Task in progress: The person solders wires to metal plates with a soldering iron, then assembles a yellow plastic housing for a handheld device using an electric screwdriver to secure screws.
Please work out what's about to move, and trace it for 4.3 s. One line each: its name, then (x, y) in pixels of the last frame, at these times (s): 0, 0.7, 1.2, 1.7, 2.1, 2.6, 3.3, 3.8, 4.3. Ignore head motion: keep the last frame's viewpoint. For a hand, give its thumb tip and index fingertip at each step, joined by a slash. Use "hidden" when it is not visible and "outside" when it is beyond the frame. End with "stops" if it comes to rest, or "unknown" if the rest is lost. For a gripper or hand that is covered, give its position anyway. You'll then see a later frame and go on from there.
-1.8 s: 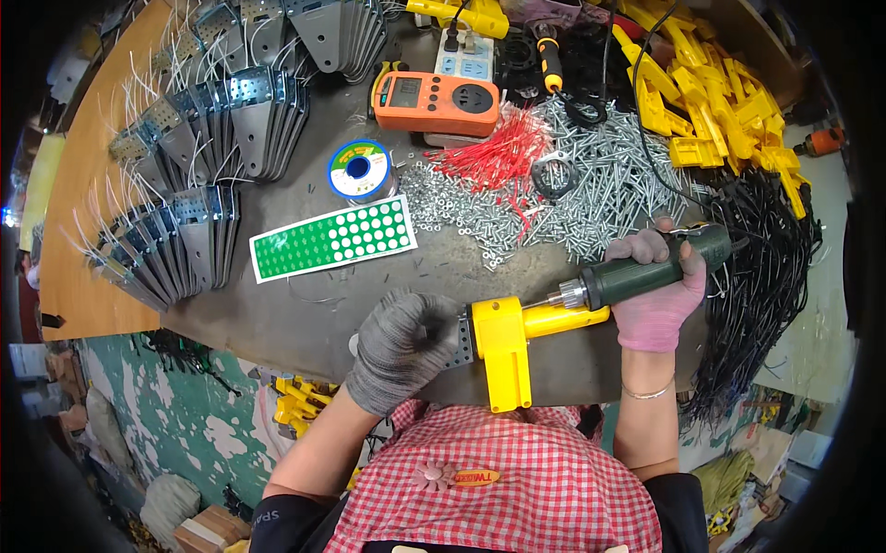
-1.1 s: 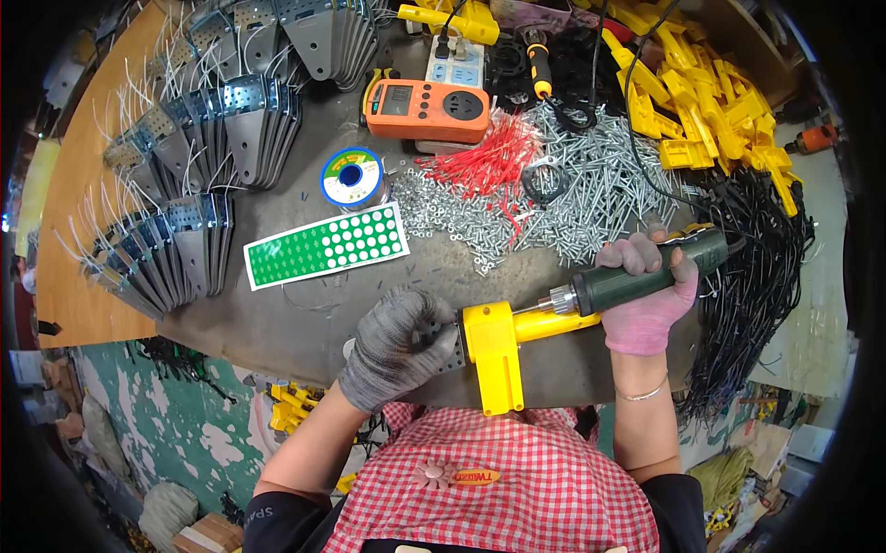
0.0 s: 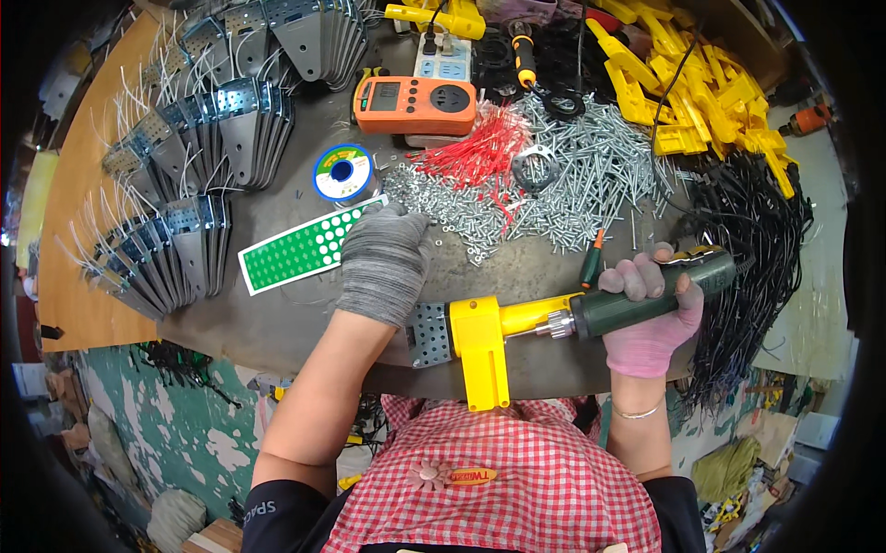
green electric screwdriver: (644, 296) (631, 307) (631, 313) (628, 314) (630, 317) (636, 313) (713, 263) (709, 277) (709, 277)
assembled yellow tool with metal plate and cord: (476, 329) (468, 332) (465, 332) (464, 333) (465, 333) (464, 332) (450, 325) (338, 318) (344, 313)
left hand: (423, 237)/(416, 227) (427, 361)/(429, 348) (433, 363)/(427, 344) (427, 366)/(420, 349) (429, 362)/(424, 346) (432, 361)/(429, 348) (463, 387)/(484, 379) (317, 341)/(301, 299) (275, 263)/(271, 236)
right hand: (691, 281)/(670, 256) (680, 290)/(658, 267) (676, 299)/(657, 274) (675, 297)/(654, 274) (673, 304)/(656, 280) (675, 302)/(654, 278) (691, 259)/(690, 230) (491, 145)/(491, 130) (442, 89)/(458, 62)

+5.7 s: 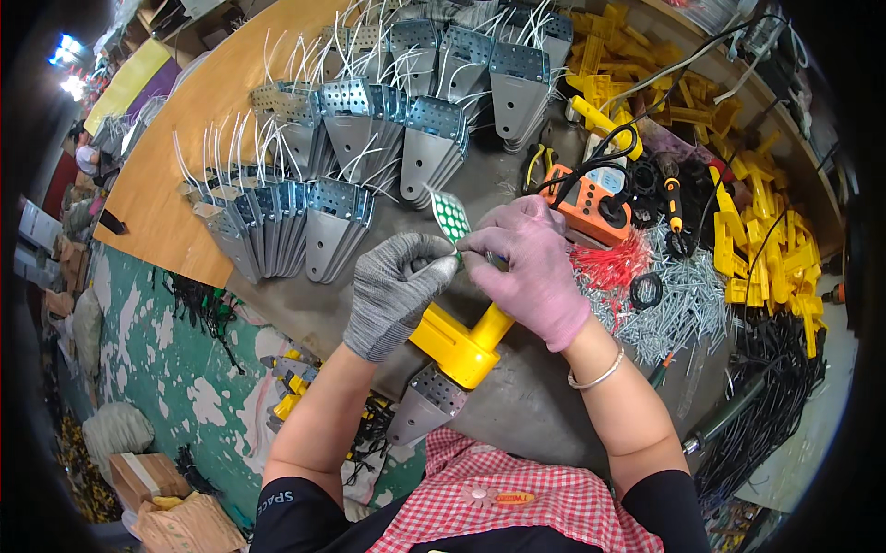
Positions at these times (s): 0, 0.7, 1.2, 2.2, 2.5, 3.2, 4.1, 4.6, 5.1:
green sticker sheet: (451, 228) (463, 226) (424, 242) stops
black plastic ring: (647, 290) (647, 290) (647, 291) (647, 292) (660, 287) (631, 365) (617, 389) hidden hidden
left hand: (449, 267)/(447, 251) (438, 247)/(435, 233) (484, 269)/(488, 236) (352, 402)/(351, 383) (421, 469)/(441, 451) (561, 312)/(570, 296) (589, 395)/(595, 385) (585, 413)/(597, 389) (573, 414)/(595, 380)
right hand: (472, 260)/(473, 253) (477, 272)/(480, 267) (619, 208)/(624, 194) (656, 309)/(655, 297) (658, 313)/(661, 302) (624, 385)/(628, 373) (621, 420)/(641, 371) (683, 309)/(695, 291) (732, 212)/(735, 212)

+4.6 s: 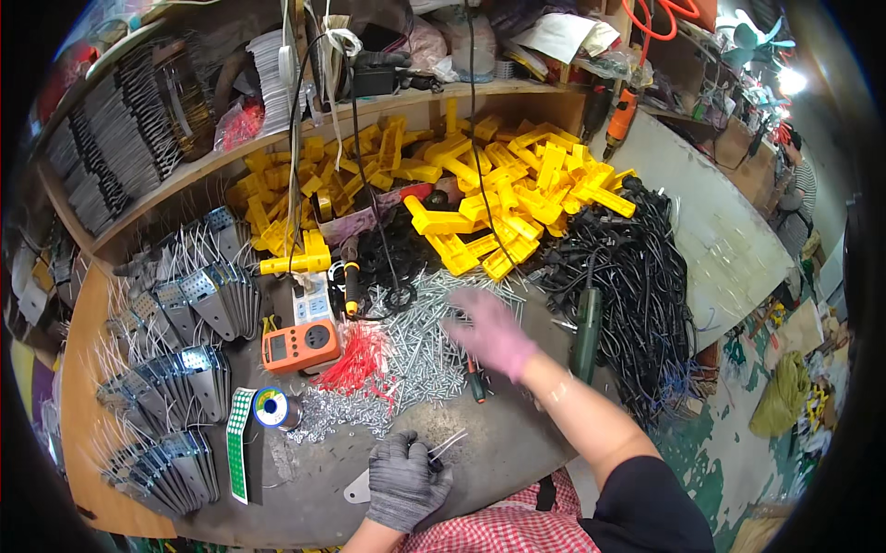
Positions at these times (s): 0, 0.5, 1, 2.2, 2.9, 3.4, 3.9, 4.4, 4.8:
yellow plastic housing half: hidden hidden (445, 190) (401, 414) (413, 412) (404, 408) (395, 406) (444, 410) (435, 451)
long silver screw: hidden hidden hidden hidden (439, 379) (423, 399) hidden hidden hidden
left hand: (442, 468)/(426, 450) (436, 475)/(422, 444) (441, 478)/(422, 451) (402, 440)/(387, 415) (414, 435)/(395, 415) (408, 436)/(387, 416) (402, 436)/(383, 419) (441, 487)/(403, 424) (449, 477)/(429, 434)
right hand: (444, 337)/(448, 312) (429, 225)/(436, 219) (462, 219)/(470, 213) (485, 363)/(483, 360) (439, 395)/(435, 383) (424, 410)/(423, 403) (415, 428)/(399, 417) (469, 418)/(457, 402) (468, 460)/(453, 439)

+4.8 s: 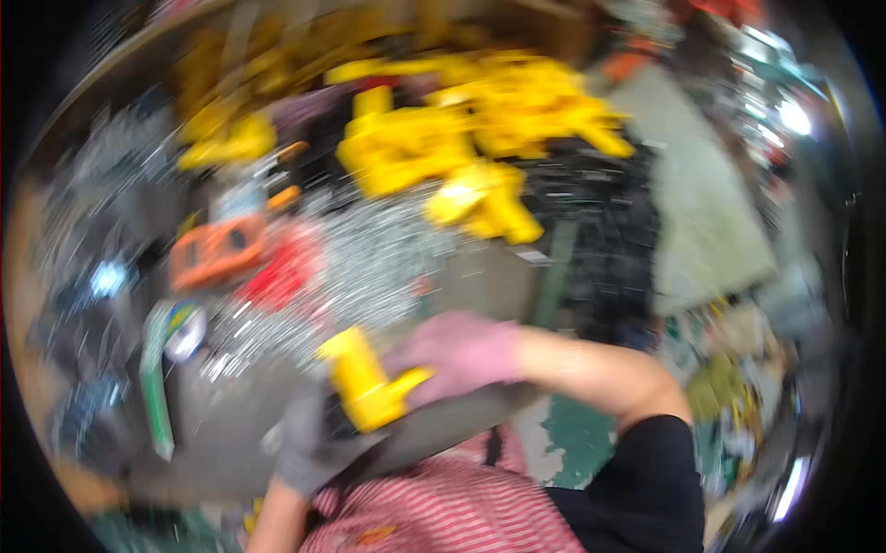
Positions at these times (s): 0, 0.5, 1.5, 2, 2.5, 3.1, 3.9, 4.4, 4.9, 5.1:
green electric screwdriver: (555, 281) (555, 281) (524, 318) (489, 311) (476, 311) stops
metal heating plate with white wires: (316, 426) (314, 413) (316, 428) (308, 433) (304, 436) (308, 436) (301, 441) stops
yellow plastic housing half: (368, 388) (346, 389) (372, 382) (369, 389) (366, 391) (359, 395) stops
left hand: (388, 426)/(362, 369) (356, 428)/(328, 371) (372, 430)/(340, 366) (368, 431)/(333, 367) (367, 436)/(331, 370) (276, 378)/(268, 372) (322, 423)/(310, 411) stops
right hand: (410, 405)/(391, 376) (399, 415)/(393, 389) (530, 318)/(507, 287) (505, 295)/(493, 271) (493, 292)/(478, 271) (487, 295)/(468, 268) (482, 301)/(469, 270) (484, 300)/(468, 269) stops

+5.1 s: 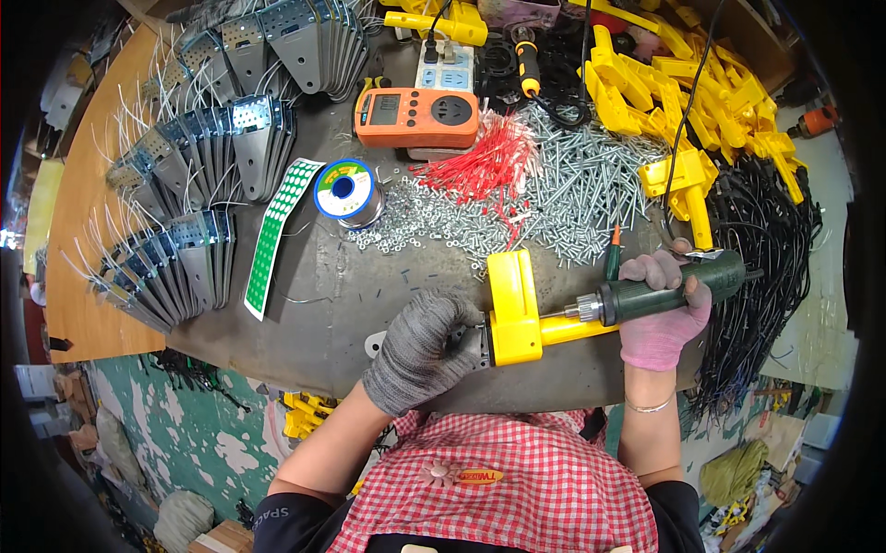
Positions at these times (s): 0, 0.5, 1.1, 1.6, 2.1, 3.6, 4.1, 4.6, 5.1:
green electric screwdriver: (667, 290) (667, 290) (665, 289) (667, 290) (666, 289) (663, 318) (656, 322) (654, 322) (672, 323)
metal heating plate with white wires: (432, 344) (432, 345) (431, 345) (431, 345) (431, 345) (437, 341) (411, 333) (412, 332) (420, 339)
yellow plastic housing half: (518, 322) (518, 323) (518, 323) (518, 323) (517, 323) (504, 320) (497, 320) stops
left hand: (476, 334)/(473, 320) (474, 337)/(471, 317) (472, 336)/(477, 324) (473, 339)/(472, 321) (475, 339)/(474, 319) (432, 319)/(431, 312) (457, 369)/(450, 358) (458, 371)/(455, 361) (427, 359)/(420, 309)
right hand: (697, 284)/(686, 245) (697, 286)/(688, 252) (697, 283)/(688, 247) (697, 283)/(688, 247) (699, 284)/(688, 251) (697, 316)/(686, 282) stops

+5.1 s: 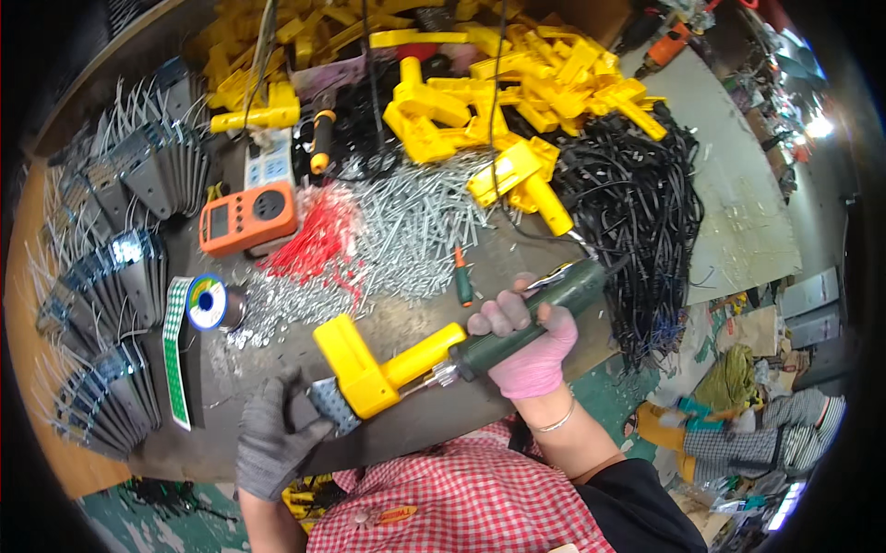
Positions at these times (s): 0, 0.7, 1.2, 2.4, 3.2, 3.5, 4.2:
green electric screwdriver: (526, 321) (520, 130) (522, 138) stops
yellow plastic housing half: (367, 376) (384, 386) (388, 390) (397, 382) (388, 406) stops
black power cord: hidden hidden hidden (546, 300) (474, 325) (428, 339) (371, 204)
left hand: (327, 426)/(301, 386) (355, 421)/(336, 390) (361, 426)/(336, 387) (403, 260)/(412, 225) (367, 416)/(346, 380) (349, 319)/(345, 303) (313, 256)/(314, 231)
right hand: (554, 308)/(529, 282) (523, 150)/(530, 133) (686, 165)/(695, 161) (600, 280)/(636, 242) (436, 342)/(434, 337) (403, 329)/(396, 349) (350, 199)/(350, 189)

